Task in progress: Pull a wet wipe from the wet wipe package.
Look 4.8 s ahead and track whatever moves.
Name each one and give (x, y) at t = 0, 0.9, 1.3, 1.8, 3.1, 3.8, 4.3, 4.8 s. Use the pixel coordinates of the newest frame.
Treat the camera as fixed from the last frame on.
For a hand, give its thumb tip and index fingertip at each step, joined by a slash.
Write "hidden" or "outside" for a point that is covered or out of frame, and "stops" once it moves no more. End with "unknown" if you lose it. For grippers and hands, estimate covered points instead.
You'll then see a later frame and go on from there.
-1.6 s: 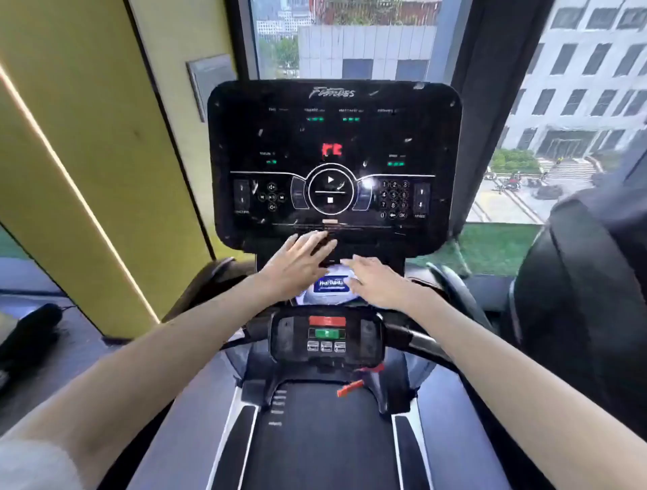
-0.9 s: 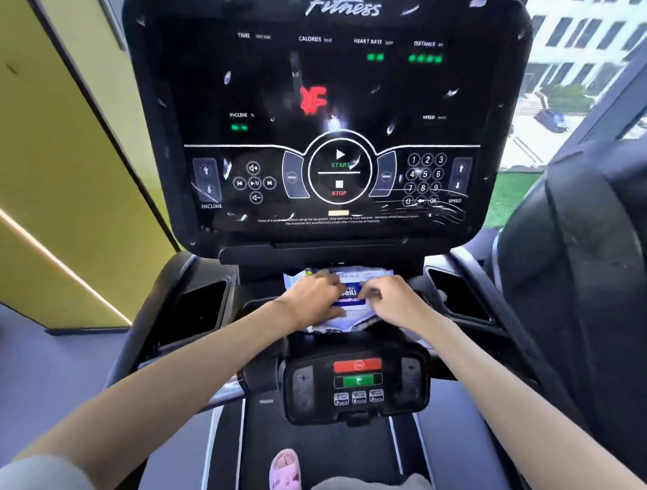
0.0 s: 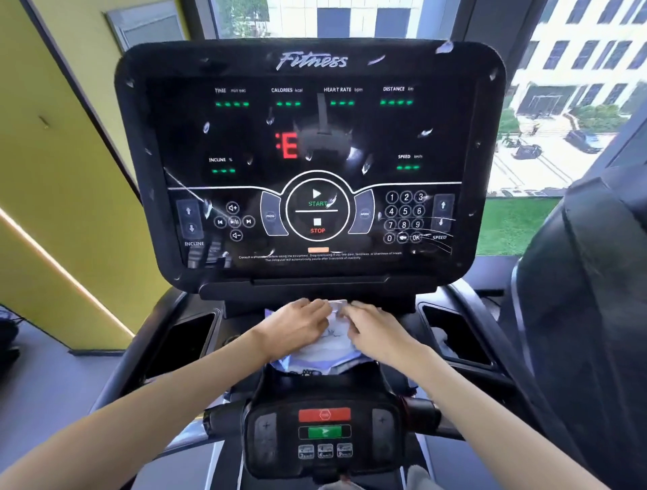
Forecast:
wet wipe package with flip lid: (330, 338) (317, 336) (314, 337) (311, 341) (322, 342) (332, 335) (331, 336) (326, 339)
white wet wipe: hidden hidden (312, 324) (307, 326) (328, 315) (396, 339) (381, 336) (364, 319)
left hand: (304, 324)/(307, 331) (279, 336)/(296, 336) (294, 340)/(287, 343) (295, 335)/(296, 334) (319, 338)/(306, 325) (318, 333)/(331, 325) (297, 346)/(322, 340) (349, 318)/(352, 299)
right hand: (352, 322)/(339, 314) (342, 327)/(331, 331) (338, 327)/(328, 329) (323, 329)/(320, 333) (328, 283)/(327, 285) (356, 286)/(354, 295) (360, 292)/(362, 303) (350, 259)/(349, 272)

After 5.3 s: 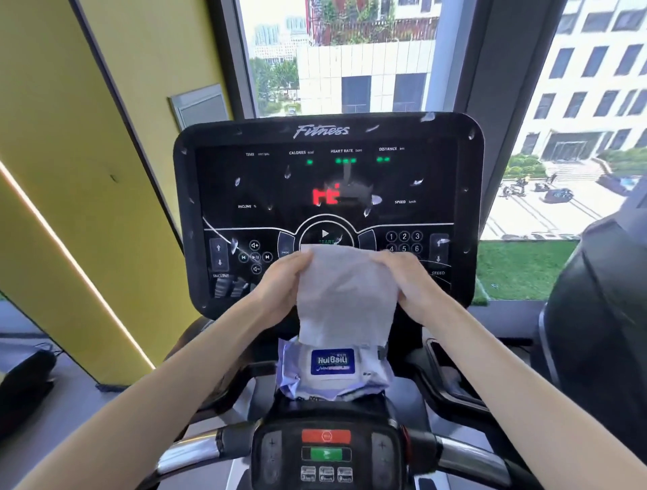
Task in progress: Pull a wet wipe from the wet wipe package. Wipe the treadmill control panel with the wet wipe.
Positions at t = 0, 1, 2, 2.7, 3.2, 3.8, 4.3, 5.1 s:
white wet wipe: (346, 295) (318, 272) (335, 260) (353, 245) (359, 257) (303, 268) (212, 230) (183, 132)
left hand: (312, 254)/(331, 257) (286, 258)/(286, 259) (330, 238)/(329, 235) (335, 225)/(331, 233) (358, 234)/(354, 230) (316, 260)/(314, 248) (213, 224)/(211, 214) (175, 141)/(184, 138)
right hand: (369, 252)/(364, 266) (352, 263)/(339, 261) (396, 217)/(341, 240) (375, 234)/(369, 218) (363, 242)/(369, 244) (312, 241)/(307, 238) (229, 213)/(220, 209) (231, 221)/(218, 186)

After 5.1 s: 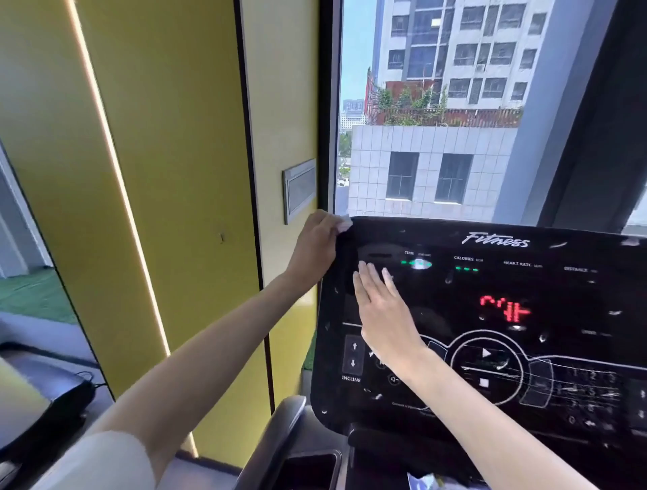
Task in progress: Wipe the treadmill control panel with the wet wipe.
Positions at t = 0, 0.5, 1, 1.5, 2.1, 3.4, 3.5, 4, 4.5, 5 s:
white wet wipe: (343, 223) (332, 231) (334, 246) (345, 291) (344, 297) (340, 304) (353, 333) (348, 328) (334, 313) (342, 339)
left hand: (334, 231)/(341, 229) (328, 236)/(331, 234) (328, 254)/(333, 248) (331, 293)/(342, 292) (334, 300)/(343, 297) (327, 311)/(341, 307) (338, 334)/(351, 333) (335, 329)/(348, 327) (326, 319)/(334, 314) (327, 341)/(339, 337)
right hand: (376, 322)/(365, 280) (375, 307)/(365, 273) (384, 313)/(366, 275) (383, 315)/(365, 277) (382, 313)/(365, 275) (402, 354)/(374, 309) (404, 353)/(376, 311) (402, 355)/(374, 311) (382, 356)/(373, 310) (371, 357)/(373, 309)

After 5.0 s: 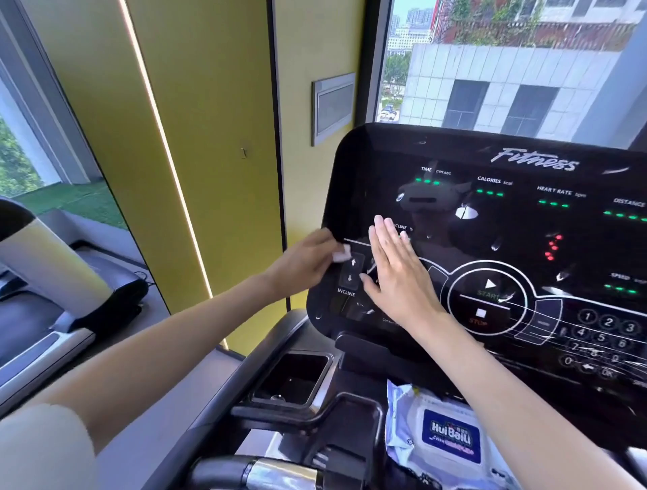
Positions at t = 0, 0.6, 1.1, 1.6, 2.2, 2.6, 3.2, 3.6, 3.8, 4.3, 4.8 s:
white wet wipe: (342, 254) (334, 244) (342, 282) (327, 258) (331, 276) (339, 303) (335, 310) (317, 286) (331, 306) (337, 325) (325, 311)
left hand: (327, 254)/(339, 251) (320, 249)/(331, 247) (325, 283)/(338, 282) (318, 263)/(326, 261) (321, 282)/(330, 279) (323, 305)/(336, 302) (320, 313)/(332, 309) (310, 293)/(317, 290) (318, 310)/(327, 306) (327, 330)/(336, 323) (316, 319)/(325, 312)
right hand: (368, 274)/(377, 227) (364, 293)/(377, 230) (366, 300)/(382, 262) (364, 320)/(377, 291) (360, 325)/(375, 292) (356, 331)/(375, 295) (361, 342)/(384, 304) (364, 351)/(389, 313) stops

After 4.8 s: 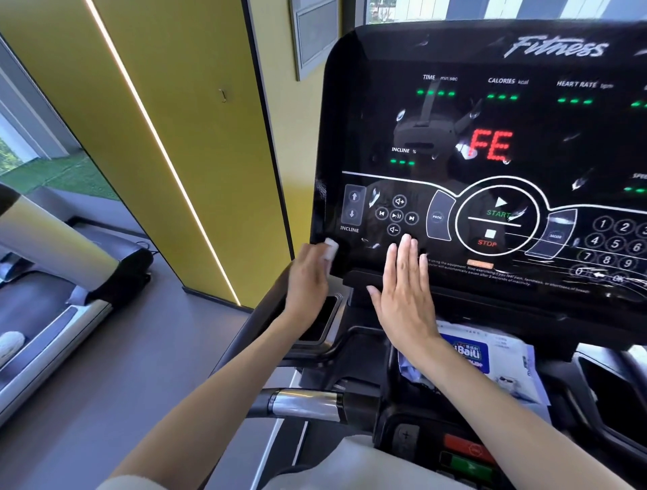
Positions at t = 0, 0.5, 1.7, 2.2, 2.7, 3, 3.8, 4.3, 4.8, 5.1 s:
white wet wipe: (330, 251) (327, 228) (374, 26) (415, 32) (453, 39) (460, 33) (468, 18) (446, 8) (513, 8) (515, 1)
left hand: (322, 259)/(330, 252) (319, 237)/(327, 232) (374, 25)/(380, 27) (406, 43)/(413, 27) (425, 65)/(451, 40) (431, 62)/(457, 39) (470, 26)/(469, 15) (458, 6)/(451, 10) (508, 21)/(505, 14) (512, 7)/(508, 2)
right hand: (372, 285)/(399, 243) (371, 284)/(399, 243) (440, 137)/(446, 92) (451, 152)/(447, 94) (450, 153)/(444, 94) (452, 145)/(445, 77) (529, 122)/(526, 47) (571, 157)/(566, 78) (568, 161)/(560, 88) (564, 160)/(559, 89)

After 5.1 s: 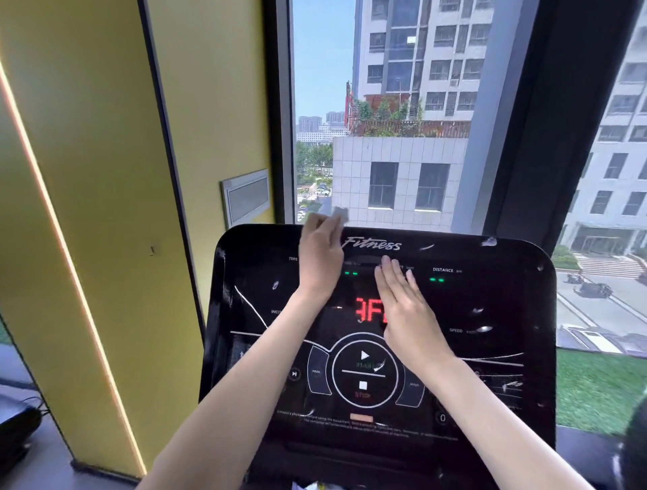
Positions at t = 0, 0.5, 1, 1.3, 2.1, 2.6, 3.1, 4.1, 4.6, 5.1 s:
white wet wipe: (340, 217) (388, 238) (365, 220) (371, 221) (454, 240) (438, 235) (427, 218) (487, 226) (522, 234) (562, 272)
left hand: (337, 221)/(337, 217) (377, 245)/(384, 236) (368, 231)/(367, 222) (376, 229)/(374, 223) (441, 248)/(449, 237) (433, 246)/(439, 234) (428, 227)/(427, 218) (484, 233)/(487, 224) (515, 243)/(518, 242) (541, 271)/(553, 273)
right hand: (402, 319)/(382, 269) (403, 318)/(382, 267) (478, 316)/(466, 258) (471, 319)/(465, 258) (476, 324)/(463, 265) (470, 316)/(463, 259) (534, 334)/(528, 273) (532, 337)/(519, 279) (569, 351)/(558, 299) (557, 358)/(555, 302)

